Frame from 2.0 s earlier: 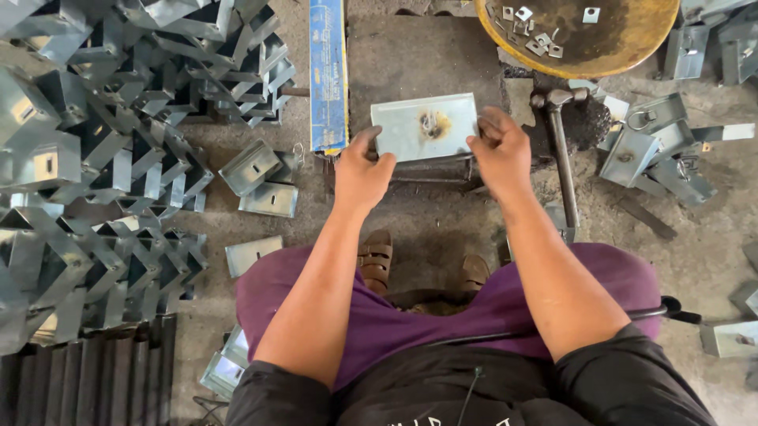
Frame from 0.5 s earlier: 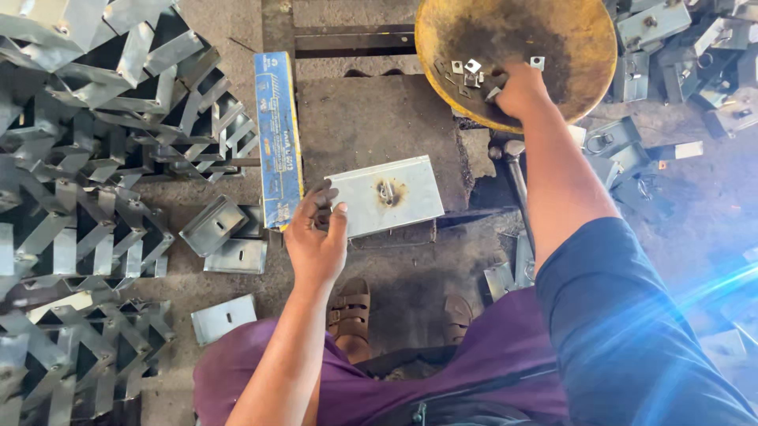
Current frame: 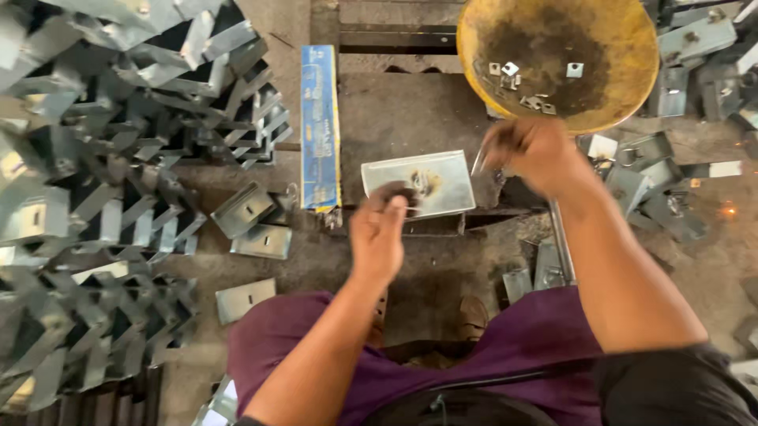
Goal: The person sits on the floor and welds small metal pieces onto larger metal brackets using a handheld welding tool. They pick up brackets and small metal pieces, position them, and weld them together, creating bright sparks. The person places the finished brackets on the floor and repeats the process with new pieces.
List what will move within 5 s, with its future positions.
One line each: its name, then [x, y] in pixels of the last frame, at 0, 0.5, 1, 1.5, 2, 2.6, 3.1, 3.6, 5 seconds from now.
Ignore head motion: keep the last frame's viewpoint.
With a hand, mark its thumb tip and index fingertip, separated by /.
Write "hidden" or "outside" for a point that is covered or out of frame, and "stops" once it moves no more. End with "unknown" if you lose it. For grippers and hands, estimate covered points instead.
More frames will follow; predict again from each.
black welding electrode holder with cable: [691, 370] [691, 370] [708, 396] outside [543, 256] [437, 276] [439, 277] [438, 279] [454, 277]
small square metal tab with hole: [480, 162] [460, 249] [401, 223] [383, 213] [380, 215] [381, 216] [381, 217] hidden [388, 210]
left hand: [398, 199]/[405, 186] [452, 244]/[452, 254] [392, 226]/[394, 225] [381, 219]/[388, 224] [376, 219]/[380, 232] [376, 222]/[382, 234] [378, 221]/[383, 232] [378, 220]/[382, 227] [380, 214]/[381, 220]
right hand: [493, 154]/[488, 146] [475, 264]/[466, 214] [692, 354]/[712, 363] outside [527, 236]/[550, 197] [417, 289]/[444, 236] [418, 287]/[446, 236] [417, 289]/[438, 242] [430, 277]/[453, 234]

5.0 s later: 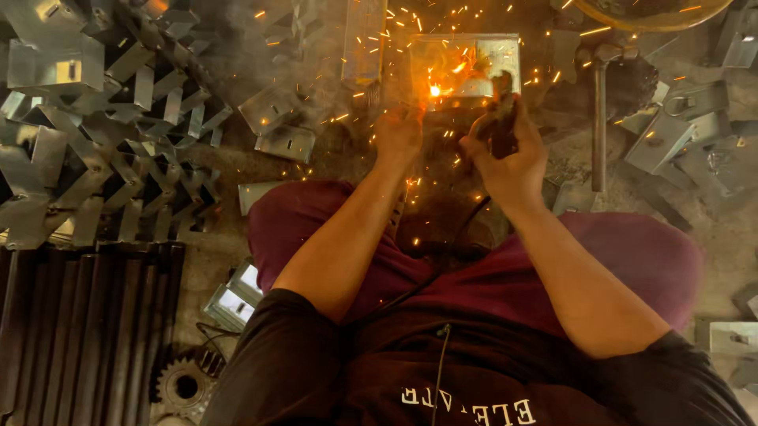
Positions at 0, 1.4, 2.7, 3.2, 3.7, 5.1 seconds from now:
black welding electrode holder with cable: [502, 118] [446, 149] [450, 138] [642, 123] [591, 89] [589, 88]
small square metal tab with hole: [429, 103] hidden hidden hidden hidden [492, 33]
left hand: [421, 105]/[419, 114] [322, 47]/[334, 59] [336, 47]/[347, 64] [487, 141]/[481, 109] [489, 110]/[510, 66] [413, 117]/[406, 32]
right hand: [471, 139]/[501, 97] [430, 157]/[442, 121] [440, 151]/[451, 118] [662, 82]/[655, 76] [560, 118]/[613, 78] [603, 86]/[586, 79]

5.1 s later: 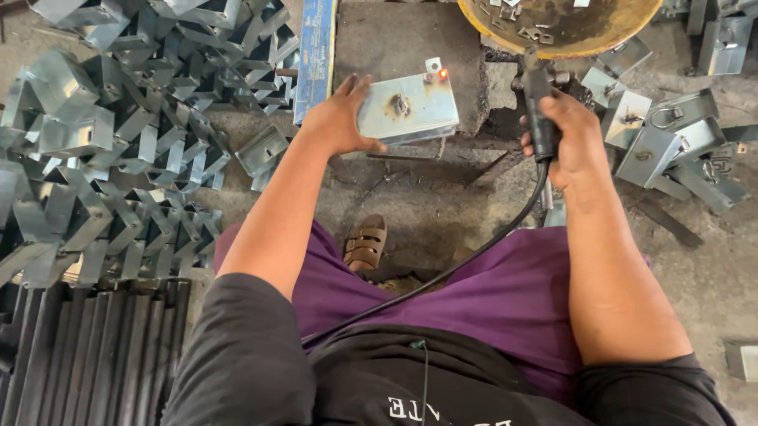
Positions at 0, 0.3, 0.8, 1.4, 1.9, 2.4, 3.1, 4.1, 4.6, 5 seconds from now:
black welding electrode holder with cable: [538, 104] [508, 110] [502, 125] [550, 107] [472, 146] [441, 168] [444, 171] [461, 149] [470, 138] [388, 203]
small square metal tab with hole: hidden hidden hidden hidden [378, 142] [371, 137] [371, 136] [374, 133] [376, 131] [398, 134]
left hand: [377, 146]/[362, 71] [362, 153]/[354, 153] [383, 185]/[377, 181] [383, 158]/[386, 157] [377, 144]/[379, 145] [376, 140]/[377, 153] [377, 138]/[379, 147] [378, 135]/[379, 146] [377, 134]/[377, 150] [315, 114]/[320, 136]
right hand: [548, 102]/[536, 95] [482, 148]/[519, 91] [480, 156]/[510, 99] [573, 99]/[545, 95] [463, 181]/[486, 128] [427, 216]/[452, 157] [427, 216]/[450, 158] [427, 210]/[453, 150] [483, 162]/[472, 113] [402, 244]/[397, 177]

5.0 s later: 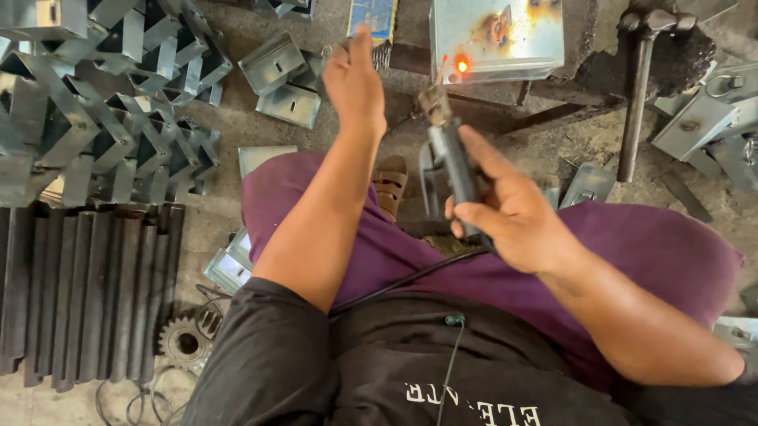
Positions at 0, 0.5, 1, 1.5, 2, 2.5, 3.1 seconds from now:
galvanized metal box bracket with scorched center: [497, 35] [497, 35] [497, 35] [497, 35] [497, 35] [497, 35] [642, 57]
black welding electrode holder with cable: [451, 160] [449, 159] [454, 157] [461, 158] [469, 158] outside [659, 287]
left hand: [360, 33]/[361, 63] [325, 20]/[328, 60] [326, 6]/[331, 32] [328, 4]/[340, 32] [335, 11]/[347, 28] [498, 112]/[504, 109] [498, 41]/[492, 42]
right hand: [462, 210]/[465, 129] [448, 199]/[456, 130] [453, 196]/[461, 125] [457, 191]/[465, 119] [467, 185]/[474, 114] outside [682, 297]/[670, 291]

